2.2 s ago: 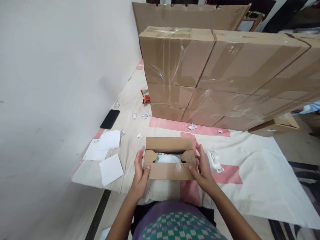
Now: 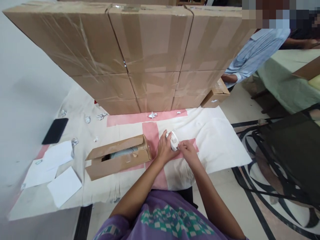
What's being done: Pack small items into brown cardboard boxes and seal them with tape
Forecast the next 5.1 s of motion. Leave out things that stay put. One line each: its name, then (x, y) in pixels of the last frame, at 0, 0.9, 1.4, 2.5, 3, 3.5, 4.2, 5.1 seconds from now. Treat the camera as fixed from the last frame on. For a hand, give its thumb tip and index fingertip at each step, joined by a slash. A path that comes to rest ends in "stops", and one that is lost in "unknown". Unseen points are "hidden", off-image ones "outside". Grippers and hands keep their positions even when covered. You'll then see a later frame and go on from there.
square white paper: (65, 187) (65, 187) (65, 187) (65, 187) (65, 187) (65, 187) (92, 172) (91, 148)
white paper slip: (58, 154) (58, 154) (58, 154) (58, 154) (58, 154) (58, 154) (80, 143) (94, 125)
creased white paper slip: (39, 173) (39, 173) (39, 173) (39, 173) (39, 173) (39, 173) (61, 157) (76, 136)
left hand: (179, 148)/(171, 132) (179, 149)/(171, 132) (178, 149)/(171, 133) (178, 149)/(171, 134) (175, 160)/(173, 146) (107, 184)/(112, 180) (85, 157)/(78, 152) unknown
right hand: (178, 144)/(181, 149) (178, 148)/(183, 157) (178, 148)/(184, 156) (176, 149)/(181, 154) (176, 161)/(180, 167) (156, 184)/(156, 188) (157, 174)/(157, 177) (157, 176)/(156, 179)

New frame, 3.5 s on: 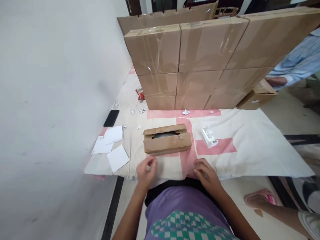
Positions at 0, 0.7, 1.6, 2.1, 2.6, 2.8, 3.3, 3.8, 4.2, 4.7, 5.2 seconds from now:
square white paper: (118, 159) (135, 153) (138, 133) stops
white paper slip: (114, 135) (129, 129) (139, 116) stops
creased white paper slip: (102, 145) (116, 137) (128, 123) stops
left hand: (154, 160)/(155, 159) (131, 140)/(126, 136) unknown
right hand: (196, 170)/(195, 174) (193, 164)/(193, 167) (193, 166)/(192, 168) (203, 161)/(200, 163) (187, 165)/(186, 167) (190, 159)/(189, 164) (170, 171)/(166, 176) (174, 162)/(172, 158) (170, 159)/(170, 164) (171, 143)/(167, 131) (169, 144)/(168, 133)

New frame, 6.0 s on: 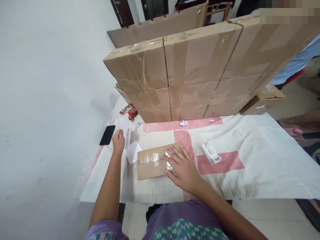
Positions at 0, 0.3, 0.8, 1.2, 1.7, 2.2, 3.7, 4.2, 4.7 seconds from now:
square white paper: (134, 152) (134, 152) (134, 152) (134, 152) (134, 152) (134, 152) (134, 152) (134, 152) (132, 130)
white paper slip: (123, 124) (113, 123) (121, 121) (100, 127) (130, 136) (120, 150) hidden hidden hidden
creased white paper slip: (123, 137) (127, 140) (136, 133) (143, 130) (140, 136) (128, 152) hidden hidden hidden
left hand: (122, 130)/(124, 132) (114, 128)/(113, 128) (123, 127)/(124, 124) (104, 131)/(108, 127) (128, 139)/(123, 134) (119, 153)/(118, 150) unknown
right hand: (167, 170)/(162, 158) (169, 151)/(165, 146) (137, 138)/(135, 133) (148, 127)/(147, 128) (152, 124)/(148, 126) (150, 130)/(141, 123) unknown

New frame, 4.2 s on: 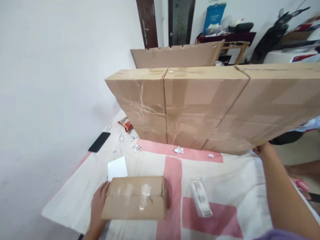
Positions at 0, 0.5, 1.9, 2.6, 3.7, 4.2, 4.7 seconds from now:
square white paper: (117, 169) (124, 143) (127, 143) (135, 131) (135, 135) stops

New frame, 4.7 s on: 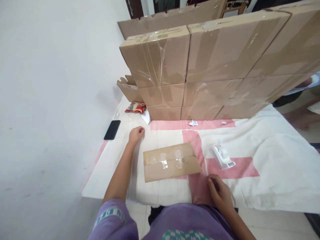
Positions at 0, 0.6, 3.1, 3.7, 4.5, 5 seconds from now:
brown cardboard box with printed flap: (129, 90) (129, 90) hidden (114, 93) (177, 161) (173, 157)
red snack packet: (135, 107) (135, 107) (137, 108) (126, 109) (162, 182) (164, 186)
left hand: (145, 129)/(144, 128) (136, 128)/(135, 127) (130, 105)/(133, 106) (119, 103)/(121, 103) (164, 192)/(151, 176) (151, 186)/(159, 177)
right hand: (209, 180)/(208, 180) (219, 173)/(217, 170) unknown

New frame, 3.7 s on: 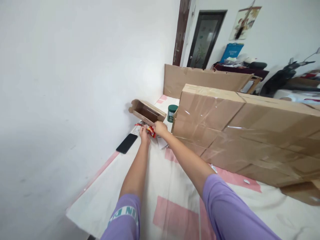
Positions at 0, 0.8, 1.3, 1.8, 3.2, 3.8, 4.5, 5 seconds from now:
brown cardboard box with printed flap: (148, 113) (203, 219) (198, 210) (203, 205) (197, 207) (192, 207) (186, 208) (186, 208)
red snack packet: (149, 129) outside outside hidden (196, 205) stops
white tape dispenser: (251, 231) (251, 231) (251, 231) (251, 231) (251, 231) (251, 231) (251, 231) outside
left hand: (147, 123)/(148, 122) outside/(161, 226) outside/(170, 232) unknown
right hand: (151, 128)/(154, 127) outside outside outside (226, 226)/(240, 204) (226, 228)/(218, 212) (268, 234)/outside outside

